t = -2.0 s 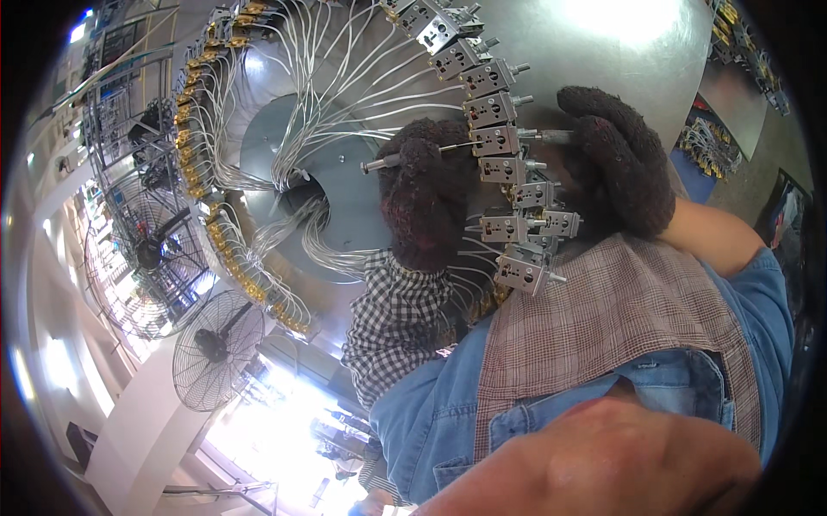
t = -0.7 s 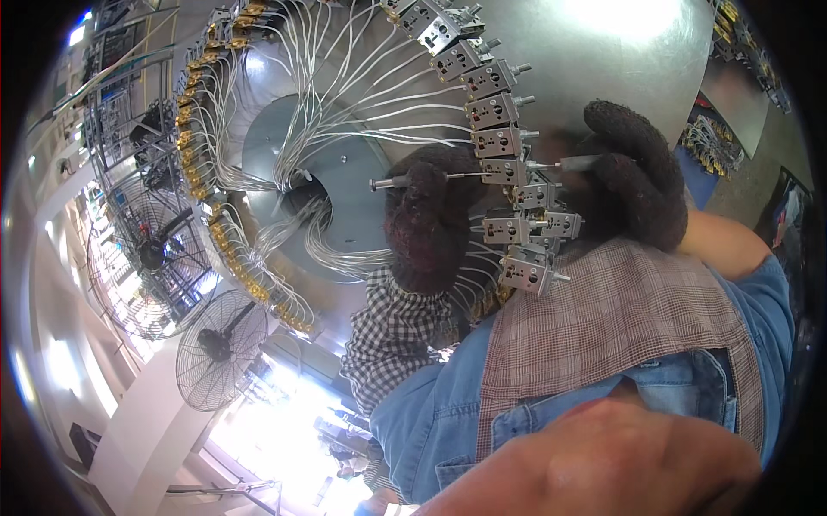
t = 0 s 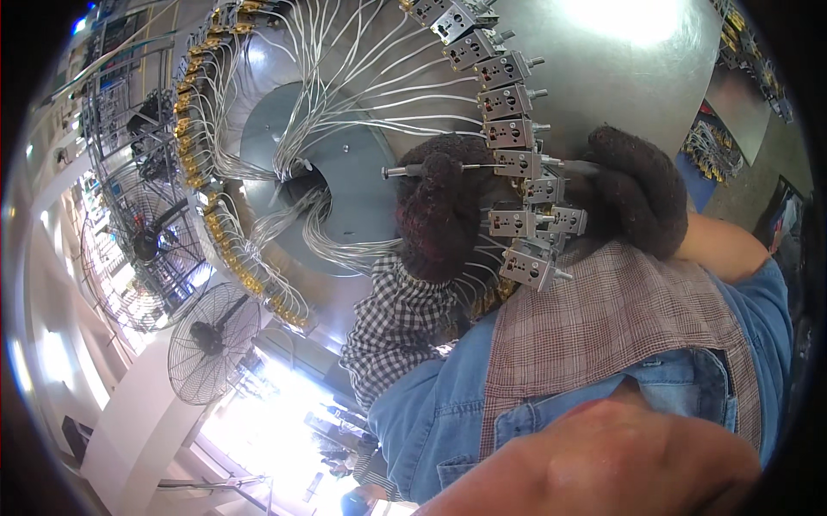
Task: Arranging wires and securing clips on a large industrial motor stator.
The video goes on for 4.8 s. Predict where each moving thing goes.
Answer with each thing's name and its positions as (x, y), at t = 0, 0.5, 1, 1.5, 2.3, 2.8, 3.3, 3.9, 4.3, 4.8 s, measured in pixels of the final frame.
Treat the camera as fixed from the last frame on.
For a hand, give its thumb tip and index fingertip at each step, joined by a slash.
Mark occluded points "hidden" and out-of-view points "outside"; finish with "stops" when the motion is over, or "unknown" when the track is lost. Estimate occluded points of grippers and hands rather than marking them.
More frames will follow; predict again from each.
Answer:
right hand: (596, 207)/(592, 165) (587, 209)/(583, 171) (585, 202)/(580, 167) (589, 204)/(573, 167) (586, 196)/(597, 158) (590, 204)/(597, 149) (585, 207)/(579, 173) (588, 194)/(594, 154) (585, 192)/(598, 149) (604, 185)/(596, 134)

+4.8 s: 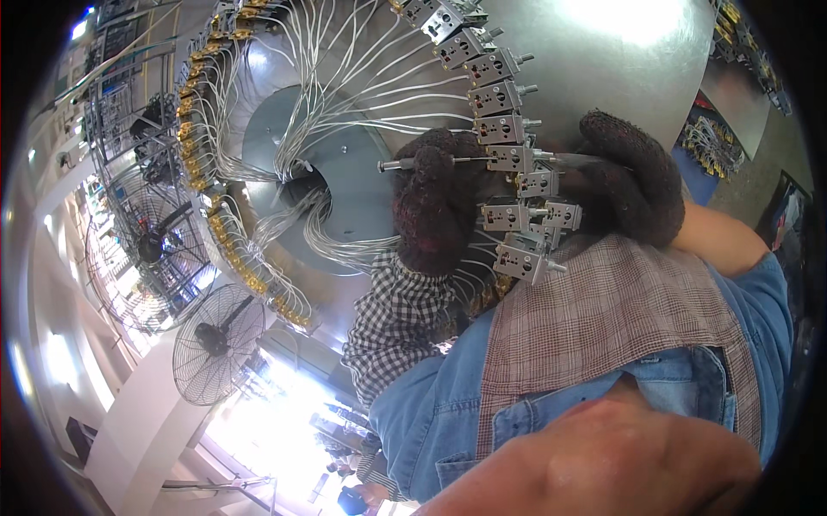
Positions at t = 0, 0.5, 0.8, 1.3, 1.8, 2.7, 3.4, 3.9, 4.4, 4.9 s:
slim precision screwdriver with silver cap: (426, 163) (368, 187) (379, 228) (417, 358) (486, 364) (614, 202) (602, 227) (602, 225) (575, 246) (547, 208)
screwdriver with thick gray handle: (574, 159) (517, 145) (483, 139) (430, 133) (438, 165) (421, 183) (456, 175) (457, 173) (458, 170) (456, 166)
metal thermostat with capillary tube: (518, 262) (518, 262) (518, 262) (518, 262) (478, 243) (467, 174) (502, 170) (496, 171) (506, 166) (497, 152)
metal thermostat with capillary tube: (562, 215) (562, 215) (562, 215) (562, 215) (562, 215) (524, 176) hidden hidden hidden hidden
metal thermostat with capillary tube: (503, 218) (503, 218) (503, 218) (503, 218) (483, 198) hidden hidden hidden hidden hidden
metal thermostat with capillary tube: (536, 184) (536, 184) (529, 159) (517, 123) hidden hidden hidden hidden hidden hidden
left hand: (430, 153)/(462, 140) (403, 165)/(400, 144) (394, 189)/(387, 185) (480, 279)/(451, 252) (540, 273)/(527, 268) (579, 163)/(558, 156) (576, 190)/(562, 187) (573, 170)/(548, 162) (562, 191)/(508, 181) (547, 190)/(530, 179)
right hand: (599, 179)/(590, 129) (550, 174)/(517, 126) (477, 190)/(438, 179) (467, 114)/(420, 98) (459, 142)/(425, 147) (489, 155)/(429, 172) (508, 144)/(451, 147) (521, 155)/(455, 160) (524, 133)/(457, 149) (523, 130)/(457, 144)

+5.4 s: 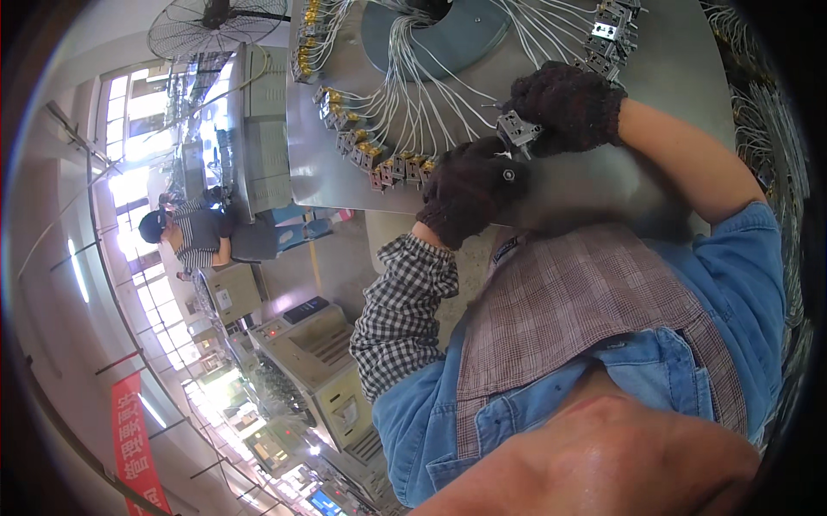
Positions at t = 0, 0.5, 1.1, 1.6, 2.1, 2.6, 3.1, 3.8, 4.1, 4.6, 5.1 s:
slim precision screwdriver with silver cap: (508, 174) (476, 139) (392, 156) (546, 168) (621, 152) stops
screwdriver with thick gray handle: (500, 106) (500, 107) (492, 111) (576, 124) (651, 146) (644, 131) stops
metal thermostat with capillary tube: (517, 128) (518, 148) (515, 149) (513, 149) (513, 149) hidden hidden hidden hidden hidden hidden
left hand: (518, 185)/(520, 169) (495, 171)/(498, 165) (429, 142)/(434, 135) (563, 201)/(569, 179) (582, 212)/(590, 186) (498, 170)/(483, 135) (503, 164)/(482, 138) (411, 186)/(404, 146) (410, 183)/(407, 153) (410, 182)/(409, 154) (352, 159)/(341, 108)
right hand: (542, 146)/(512, 105) (537, 144)/(511, 109) (538, 163)/(504, 117) (572, 150)/(557, 82) (646, 156)/(646, 109) (523, 150)/(494, 114) (518, 168)/(505, 123) (420, 189)/(419, 139) (409, 186)/(416, 151) (436, 182)/(443, 156) (392, 184)/(386, 130)

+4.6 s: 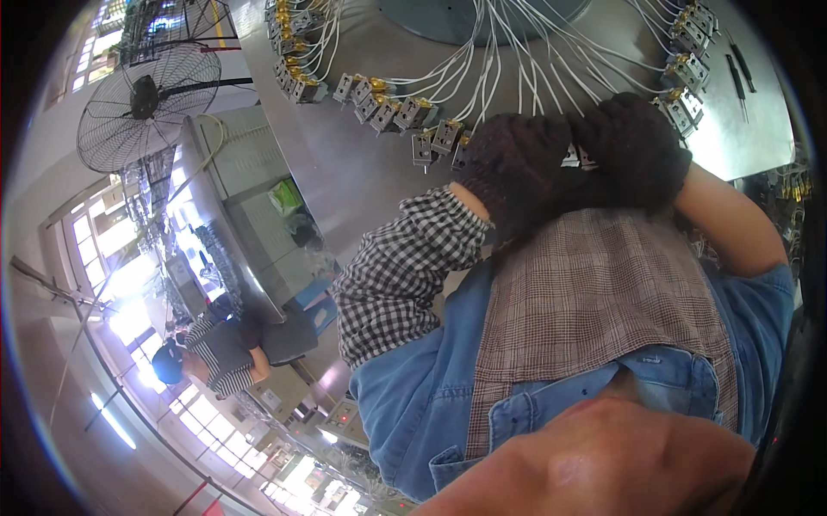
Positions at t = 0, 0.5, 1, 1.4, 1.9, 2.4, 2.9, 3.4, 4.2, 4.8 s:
left hand: (571, 174)/(551, 137) (440, 178)/(408, 101) (451, 160)/(436, 101) (457, 153)/(461, 106) (456, 159)/(464, 121) (451, 156)/(464, 111) (303, 95)/(328, 68) (350, 62)/(367, 57) (298, 100)/(299, 86) (741, 125)/(727, 99)
right hand: (589, 167)/(585, 129) (544, 187)/(530, 104) (489, 182)/(474, 117) (481, 167)/(491, 125) (475, 163)/(483, 127) (478, 166)/(480, 124) (423, 101)/(435, 38) (360, 66)/(365, 46) unknown

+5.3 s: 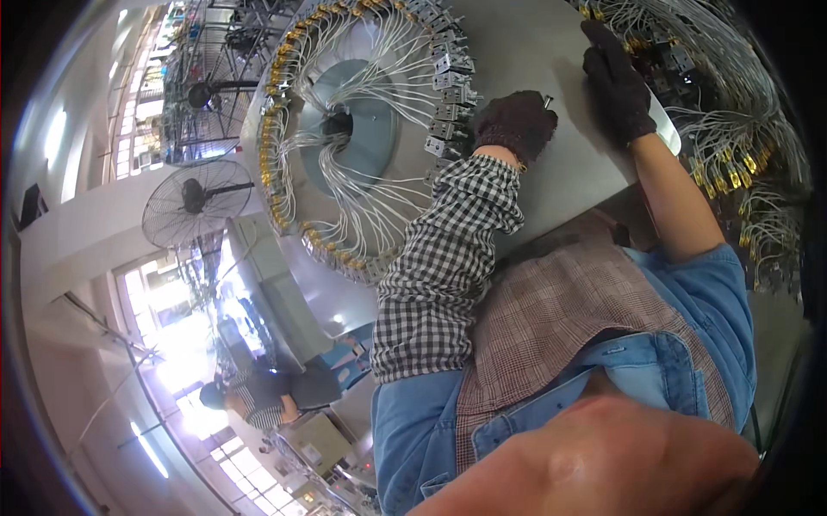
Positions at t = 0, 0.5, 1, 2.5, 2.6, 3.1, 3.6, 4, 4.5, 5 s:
slim precision screwdriver with silver cap: (545, 103) (385, 140) (386, 126) (424, 146) (417, 145) (410, 152) (406, 150) stops
screwdriver with thick gray handle: hidden hidden hidden (475, 162) (493, 170) (483, 178) stops
left hand: (549, 122)/(534, 110) (406, 148)/(408, 148) (375, 123)/(379, 113) (441, 163)/(440, 154) (433, 156)/(435, 153) (397, 145)/(407, 142) (396, 143)/(408, 140) (392, 144)/(406, 141) (391, 143)/(407, 138) (404, 156)/(406, 147)
right hand: (588, 54)/(584, 29) (606, 53)/(604, 37) (560, 127)/(550, 107) (477, 176)/(483, 160) (507, 173)/(512, 158) (519, 188)/(524, 165) (509, 193)/(512, 171) stops

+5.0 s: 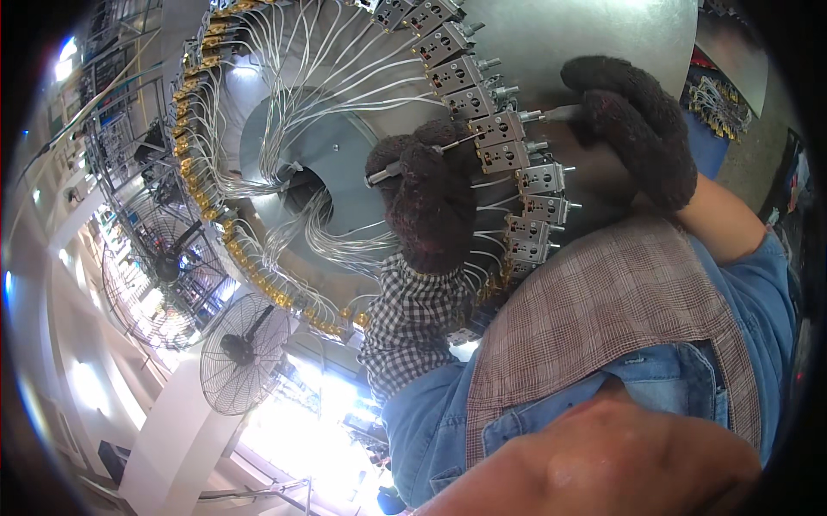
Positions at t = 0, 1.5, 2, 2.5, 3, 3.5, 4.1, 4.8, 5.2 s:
slim precision screwdriver with silver cap: (419, 159) (418, 150) (416, 152) (416, 153) (418, 151) (420, 151) (420, 174) stops
screwdriver with thick gray handle: (566, 114) (571, 111) (568, 110) (568, 111) (567, 109) (566, 111) (575, 140) stops
left hand: (423, 160)/(413, 146) (418, 148)/(416, 131) (419, 153)/(416, 130) (447, 153)/(420, 125) (452, 147)/(439, 133) (420, 145)/(419, 131) (419, 169)/(427, 149) (426, 164)/(435, 151) (450, 171)/(450, 159)
right hand: (595, 110)/(568, 79) (604, 101)/(570, 80) (607, 89)/(575, 61) (601, 99)/(567, 75) (601, 89)/(567, 77) (592, 80)/(564, 69) (612, 134)/(583, 89) (619, 144)/(590, 99) (598, 153)/(587, 104)

